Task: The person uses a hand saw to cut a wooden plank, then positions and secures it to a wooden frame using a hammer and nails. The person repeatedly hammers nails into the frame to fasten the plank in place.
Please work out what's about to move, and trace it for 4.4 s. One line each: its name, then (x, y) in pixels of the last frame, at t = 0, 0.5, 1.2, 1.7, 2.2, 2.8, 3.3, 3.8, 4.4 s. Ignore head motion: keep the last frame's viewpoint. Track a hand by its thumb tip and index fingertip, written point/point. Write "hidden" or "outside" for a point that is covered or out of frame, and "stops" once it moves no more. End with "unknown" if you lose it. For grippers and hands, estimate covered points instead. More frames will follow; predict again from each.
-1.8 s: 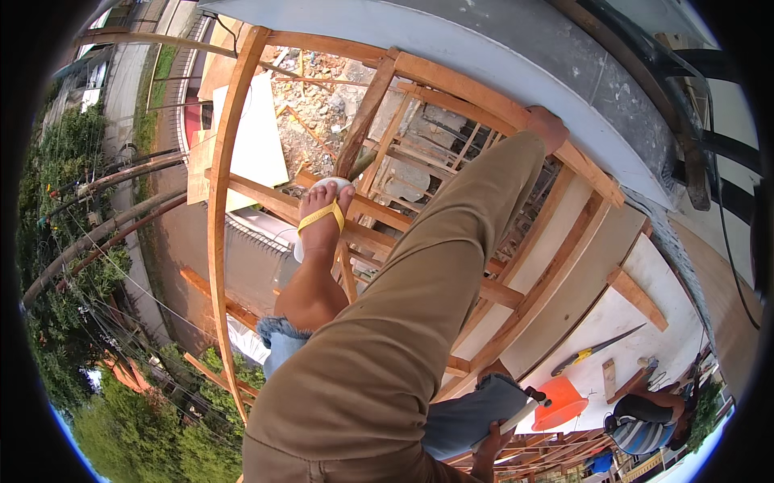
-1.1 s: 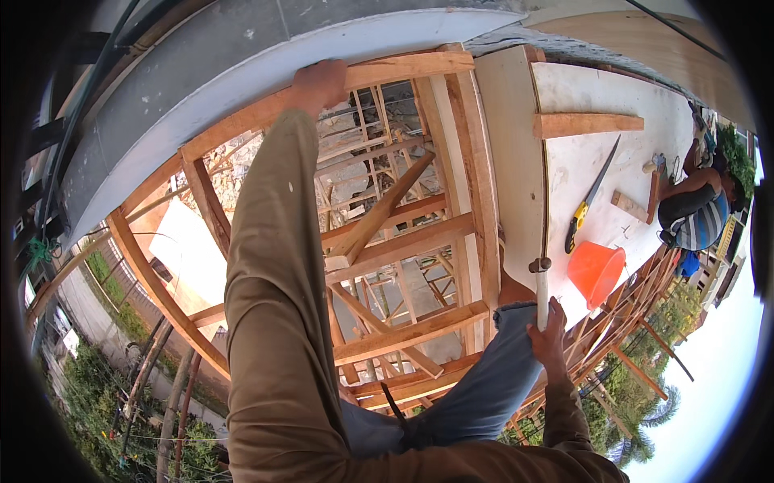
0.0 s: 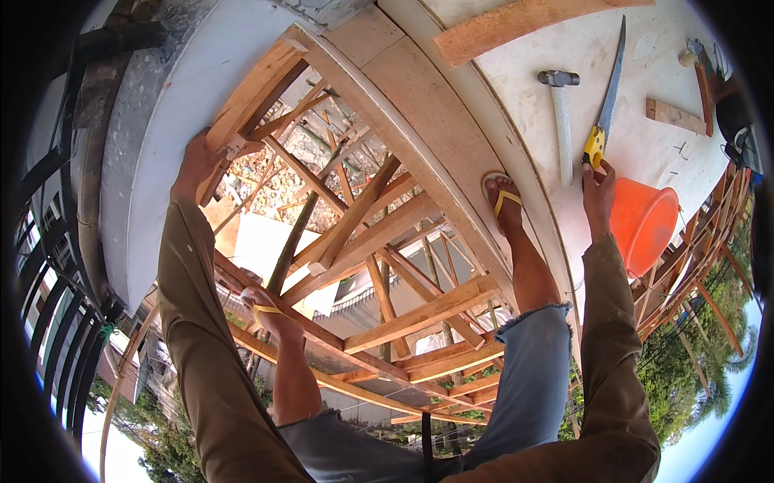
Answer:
hand saw with yellow handle: (603, 115) (664, 195) (361, 225) (233, 95) (299, 176) (540, 258) (561, 228) (554, 229) (542, 207)
wooden plank: (236, 115) (228, 128) (230, 133) (233, 129) (234, 127) (315, 163) (361, 216) (386, 210) (386, 208)
left hand: (224, 150)/(218, 130) (231, 149)/(221, 129) (237, 145)/(226, 125) (238, 144)/(228, 124) (240, 145)/(228, 124) (299, 213)/(290, 194) (387, 216)/(359, 191) (395, 222)/(376, 198) (402, 216)/(368, 181)
right hand: (586, 165)/(602, 161) (656, 294)/(653, 288) (429, 249)/(406, 252) (325, 50)/(279, 38) (489, 201)/(413, 191) (579, 359)/(596, 305) (597, 322)/(604, 290) (590, 314)/(600, 280) (584, 277)/(588, 242)

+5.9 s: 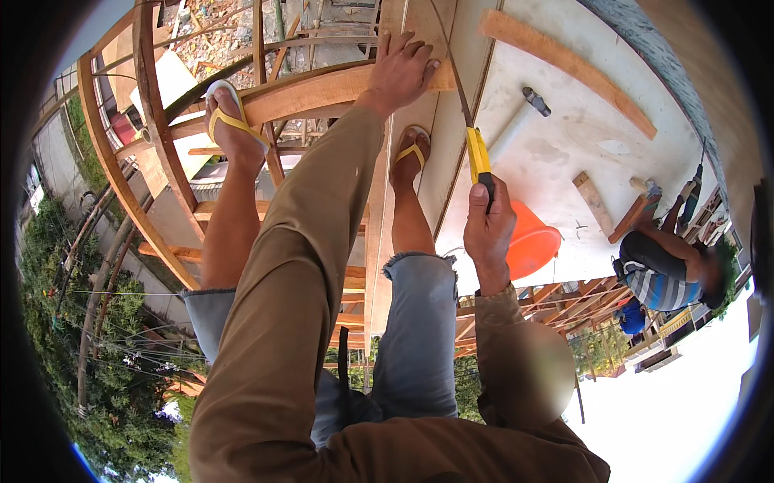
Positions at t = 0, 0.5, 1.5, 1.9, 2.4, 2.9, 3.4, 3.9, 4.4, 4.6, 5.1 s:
hand saw with yellow handle: (469, 121) (465, 122) (465, 136) (471, 131) (459, 95) (464, 112) (471, 166) (452, 79) (456, 90) (466, 157) (453, 84)
left hand: (434, 63)/(428, 48) (437, 58)/(420, 65) stops
right hand: (476, 185)/(478, 180) (471, 186)/(474, 183) (464, 194)/(472, 195) (477, 191)/(482, 196) (464, 165)/(470, 167) (470, 167)/(476, 172) (468, 213)/(475, 211) (466, 145)/(466, 143) (466, 160)/(466, 164) (471, 216)/(475, 210) (455, 143)/(459, 145)

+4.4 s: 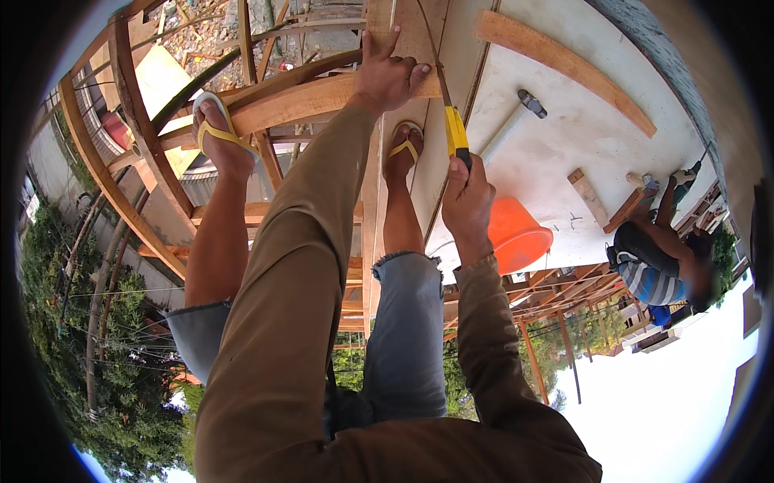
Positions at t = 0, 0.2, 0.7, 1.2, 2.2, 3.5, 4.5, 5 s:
hand saw with yellow handle: (446, 99) (456, 171) (443, 91) (441, 79) (458, 200) (448, 160) (444, 115) (439, 85)
right hand: (456, 174)/(457, 176) (460, 233)/(464, 223) (446, 155)/(450, 155) (443, 147)/(447, 148) (459, 250)/(461, 239) (445, 236)/(450, 228) (446, 177)/(450, 174) (440, 165)/(443, 165)

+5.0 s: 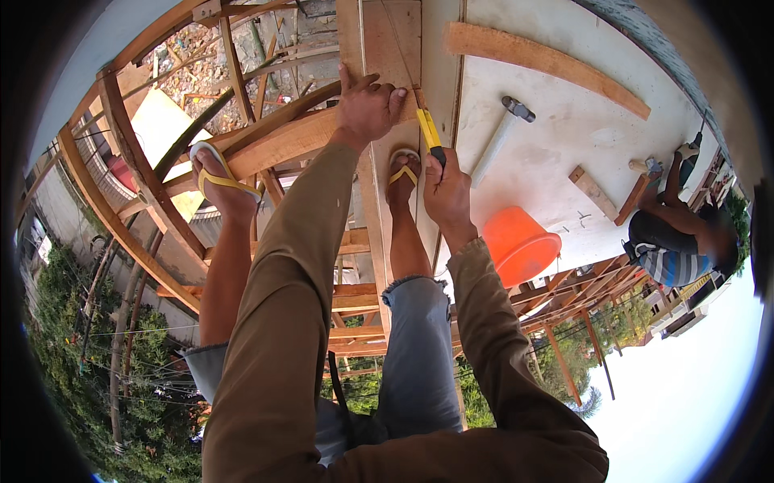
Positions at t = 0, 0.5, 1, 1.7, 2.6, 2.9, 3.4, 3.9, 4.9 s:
hand saw with yellow handle: (420, 106) (428, 160) (448, 228) (438, 183) (448, 221) (436, 174) (455, 224) (437, 167) (427, 142)
right hand: (432, 188)/(436, 186) (435, 222)/(438, 215) (448, 276)/(456, 261) (444, 241)/(449, 230) (440, 225)/(445, 216) (444, 239)/(449, 231) (463, 282)/(468, 271) (447, 228)/(451, 222) (436, 222)/(444, 218)

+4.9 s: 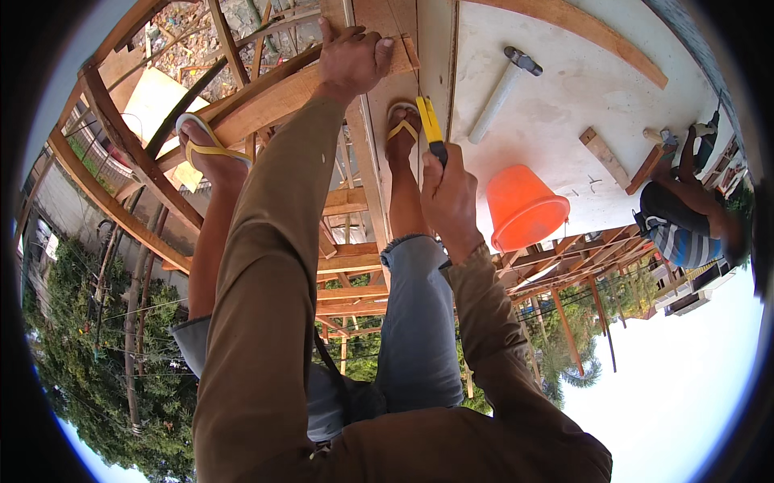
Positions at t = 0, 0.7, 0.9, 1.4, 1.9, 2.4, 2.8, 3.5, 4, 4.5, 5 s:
hand saw with yellow handle: (420, 94) (417, 97) (445, 181) (429, 112) (412, 80) (435, 139) (446, 164) (417, 87) (445, 174) (447, 168) (414, 77)
right hand: (430, 180)/(440, 175) (431, 172)/(438, 163) (452, 239)/(459, 220) (443, 184)/(449, 178) (425, 158)/(435, 151) (443, 199)/(451, 191) (451, 232)/(461, 217) (428, 162)/(437, 156) (449, 236)/(458, 222) (453, 234)/(462, 222) (439, 183)/(450, 174)

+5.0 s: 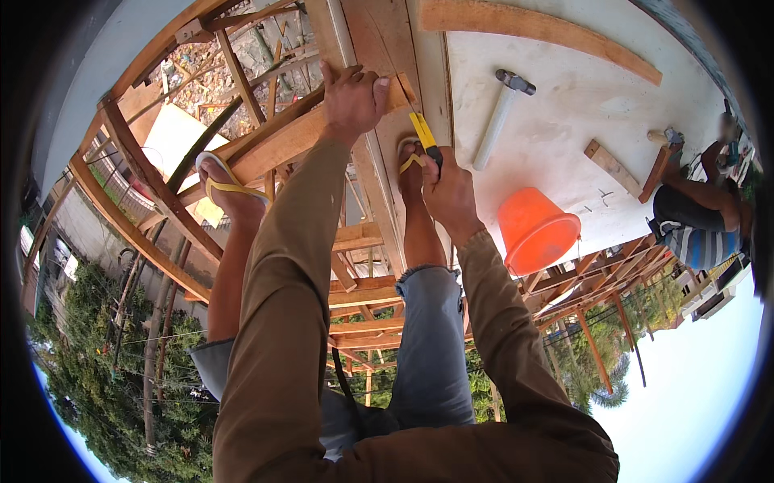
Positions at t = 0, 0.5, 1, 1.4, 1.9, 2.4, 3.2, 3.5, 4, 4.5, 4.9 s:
hand saw with yellow handle: (412, 111) (499, 214) (538, 138) (554, 126) stops
wooden plank: (293, 138) (294, 137) (327, 124) (309, 136) stops
handful of nails: hidden hidden hidden hidden hidden (533, 249) (442, 333) (330, 419) hidden hidden hidden
left hand: (384, 79)/(374, 80) (380, 79)/(371, 77) (362, 108)/(354, 81) (342, 218)/(334, 200) (383, 252)/(374, 239) (438, 266)/(429, 253) (435, 356)/(441, 341) (313, 426)/(339, 410) (352, 358)/(359, 349) (296, 414)/(307, 406) (357, 480)/(331, 471)
right hand: (445, 212)/(455, 202) (496, 288)/(503, 277) (490, 190)/(513, 175) (523, 214)/(516, 216) (522, 205)/(512, 206) (542, 241)/(534, 236) (448, 336)/(458, 330) (428, 435)/(417, 393) (618, 229)/(620, 219) (549, 226)/(546, 196) (480, 344)/(469, 309)

